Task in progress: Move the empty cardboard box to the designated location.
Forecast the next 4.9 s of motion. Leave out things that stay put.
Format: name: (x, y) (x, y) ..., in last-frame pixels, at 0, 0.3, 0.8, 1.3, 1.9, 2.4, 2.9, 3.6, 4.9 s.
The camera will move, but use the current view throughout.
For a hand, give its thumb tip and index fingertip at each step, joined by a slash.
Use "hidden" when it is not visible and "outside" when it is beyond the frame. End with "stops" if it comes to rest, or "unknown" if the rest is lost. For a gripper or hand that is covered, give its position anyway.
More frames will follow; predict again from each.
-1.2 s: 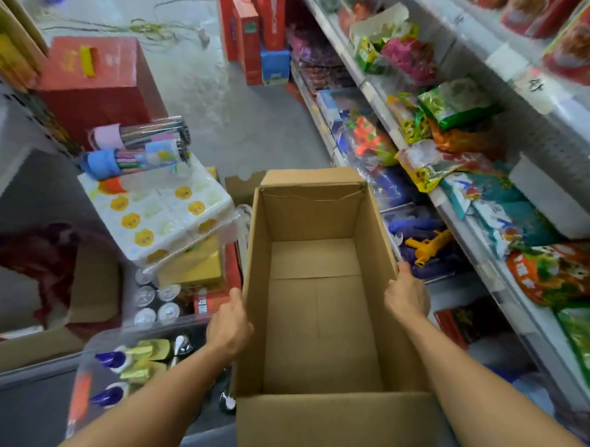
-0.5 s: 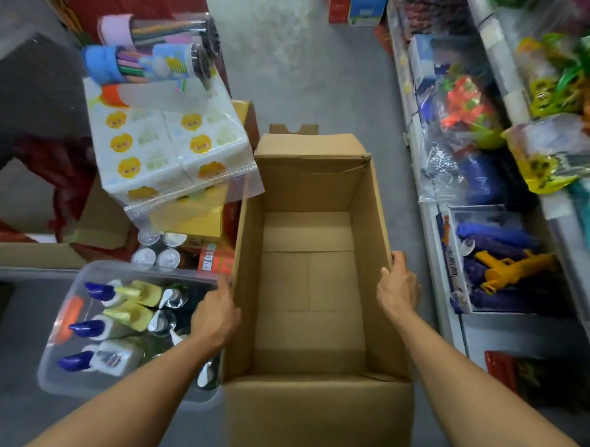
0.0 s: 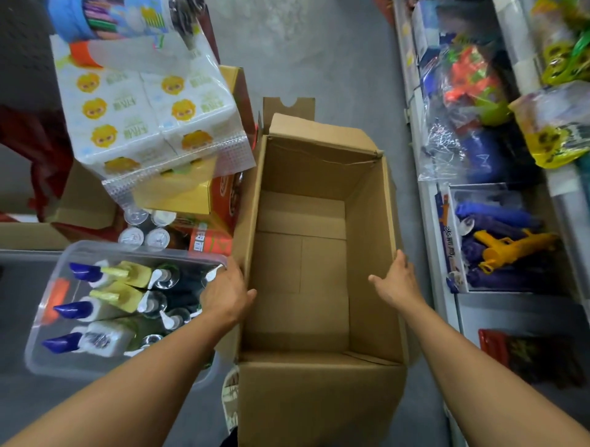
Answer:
left hand: (253, 287)/(234, 266) (255, 293)/(228, 268) (194, 293)/(166, 256) outside unknown
right hand: (370, 276)/(402, 248) (364, 276)/(396, 244) (300, 281)/(327, 224) outside outside outside outside outside unknown

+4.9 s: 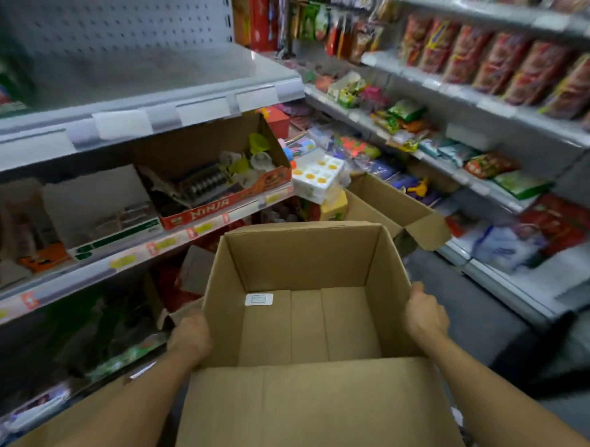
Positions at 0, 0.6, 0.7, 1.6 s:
wide open cardboard box with white sticker: (309, 318) (359, 263) (361, 258) (357, 244)
left hand: (204, 323)/(198, 312) (284, 242)/(281, 242) (289, 242)/(286, 244) (312, 253)/(306, 256)
right hand: (420, 297)/(417, 290) (451, 231)/(448, 226) (449, 224)/(446, 220) (416, 196)/(413, 191)

